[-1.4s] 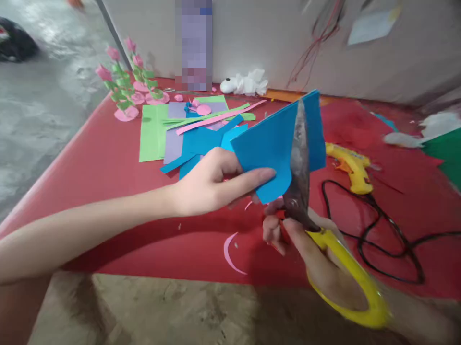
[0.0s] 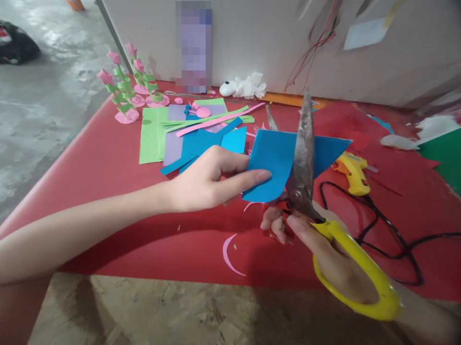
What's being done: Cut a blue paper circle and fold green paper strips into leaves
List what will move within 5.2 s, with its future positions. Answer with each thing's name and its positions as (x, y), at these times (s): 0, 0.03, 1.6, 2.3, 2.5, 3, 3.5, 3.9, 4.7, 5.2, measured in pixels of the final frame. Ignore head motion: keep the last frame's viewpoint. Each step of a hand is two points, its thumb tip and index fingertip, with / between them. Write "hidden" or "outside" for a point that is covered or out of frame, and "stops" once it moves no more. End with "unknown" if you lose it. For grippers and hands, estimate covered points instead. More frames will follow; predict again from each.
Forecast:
large scissors with yellow and red handles: hidden hidden hidden (315, 187) (317, 188) (320, 182) (331, 174) (328, 176) (304, 191) (311, 179)
folded blue paper circle piece: (272, 165) (272, 165) (259, 166) (277, 190) (280, 190) (280, 187) (272, 176) (281, 175) (268, 205) (270, 197)
left hand: (271, 173)/(224, 194) (271, 174)/(224, 194) (254, 165)/(210, 179) (273, 195)/(272, 181) (278, 195)/(278, 177) (281, 208)/(279, 178) (268, 157)/(247, 182) (270, 160)/(270, 194) (281, 203)/(246, 220) (256, 196)/(281, 198)

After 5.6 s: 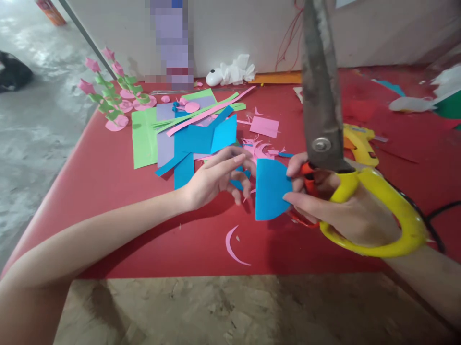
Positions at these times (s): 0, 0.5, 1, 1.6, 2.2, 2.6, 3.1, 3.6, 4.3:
large scissors with yellow and red handles: (330, 163) (294, 181) (289, 170) (282, 183) (281, 186) (279, 190) (282, 188) (283, 185) (284, 190)
folded blue paper circle piece: (272, 189) (254, 211) (221, 140) (213, 133) (213, 137) (215, 140) (215, 135) (212, 130) (208, 126)
left hand: (251, 154)/(247, 165) (267, 232)/(252, 240) (247, 140)/(240, 170) (244, 126)/(246, 166) (245, 132)/(246, 170) (245, 137)/(245, 171) (247, 136)/(243, 172) (239, 132)/(235, 167) (236, 124)/(234, 164)
right hand: (275, 192)/(288, 174) (259, 206)/(267, 191) (263, 179)/(255, 183) (258, 187)/(255, 197) (258, 191)/(258, 204) (258, 192)/(262, 209) (261, 190)/(272, 215) (261, 191)/(257, 199) (263, 198)/(254, 203)

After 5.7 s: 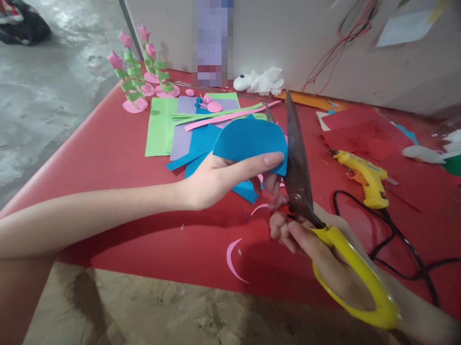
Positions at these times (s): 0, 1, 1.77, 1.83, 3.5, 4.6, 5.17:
large scissors with yellow and red handles: (307, 213) (307, 214) (312, 210) (312, 210) (312, 210) (334, 201) (332, 202)
folded blue paper circle piece: (252, 143) (254, 145) (257, 138) (257, 138) (269, 148) (271, 165) (281, 203)
left hand: (285, 153)/(270, 191) (300, 158)/(269, 194) (295, 154)/(263, 193) (291, 154)/(262, 191) (284, 157)/(253, 199) (282, 178)/(258, 203) (292, 215)/(271, 229)
right hand: (285, 221)/(284, 237) (283, 222)/(286, 237) (286, 217)/(275, 215) (286, 217)/(275, 215) (286, 215)/(280, 231) (298, 204)/(283, 203) (288, 206)/(284, 212)

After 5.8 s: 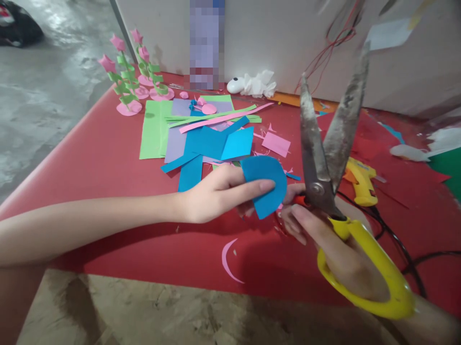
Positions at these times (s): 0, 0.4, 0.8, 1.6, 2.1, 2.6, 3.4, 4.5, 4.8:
large scissors with yellow and red handles: (326, 204) (314, 207) (329, 206) (298, 217) (301, 216) (308, 210) (299, 211) (305, 211) (304, 212)
folded blue paper circle piece: (266, 183) (266, 170) (265, 198) (251, 154) (255, 158) (252, 151) (250, 147) (248, 142) (245, 140)
left hand: (284, 185)/(247, 220) (292, 180)/(262, 203) (293, 209)/(269, 223) (291, 154)/(261, 193) (281, 159)/(279, 192) (275, 154)/(280, 189) (273, 149)/(274, 183) (270, 150)/(270, 180) (268, 151)/(263, 177)
right hand: (286, 203)/(276, 209) (277, 205)/(285, 231) (286, 202)/(275, 202) (275, 215)/(267, 223) (276, 210)/(267, 218) (280, 210)/(272, 222) (278, 216)/(273, 225) (281, 211)/(275, 220) (279, 208)/(280, 222)

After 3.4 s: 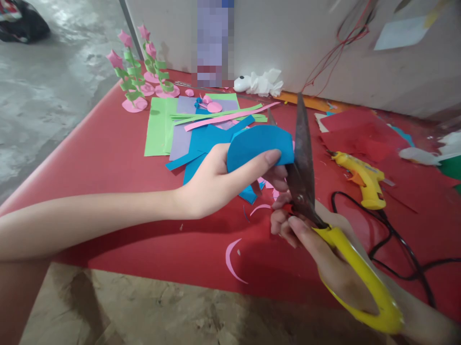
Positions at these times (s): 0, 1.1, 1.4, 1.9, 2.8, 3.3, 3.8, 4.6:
folded blue paper circle piece: (260, 146) (259, 141) (256, 139) (252, 140) (252, 148) (256, 151) (265, 163) (266, 177)
left hand: (284, 148)/(284, 184) (281, 150)/(280, 180) (280, 150)/(273, 177) (277, 152)/(263, 179) (269, 163)/(253, 182) (275, 168)/(257, 181) (285, 177)/(257, 205) (285, 195)/(252, 214)
right hand: (285, 217)/(279, 226) (289, 213)/(282, 221) (287, 209)/(287, 224) (285, 209)/(292, 226) (280, 222)/(271, 221) (284, 217)/(276, 220) (285, 217)/(275, 222) (289, 215)/(289, 228)

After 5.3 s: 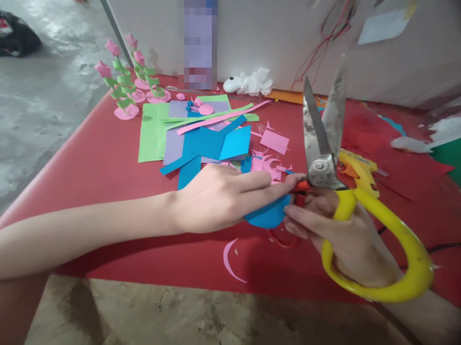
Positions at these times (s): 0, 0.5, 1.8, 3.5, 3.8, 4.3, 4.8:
large scissors with yellow and red handles: (328, 182) (306, 181) (292, 193) hidden (299, 199) (303, 199) (306, 185)
folded blue paper circle piece: (267, 208) (261, 215) (242, 169) (246, 183) (245, 184) (240, 182) (242, 180)
left hand: (262, 197)/(294, 185) (280, 201)/(254, 213) (259, 171)/(245, 167) (259, 184)/(256, 210) (261, 183)/(245, 211) (266, 183)/(230, 205) (264, 182)/(232, 205)
right hand: (282, 201)/(283, 210) (274, 208)/(271, 193) (280, 196)/(274, 197) unknown

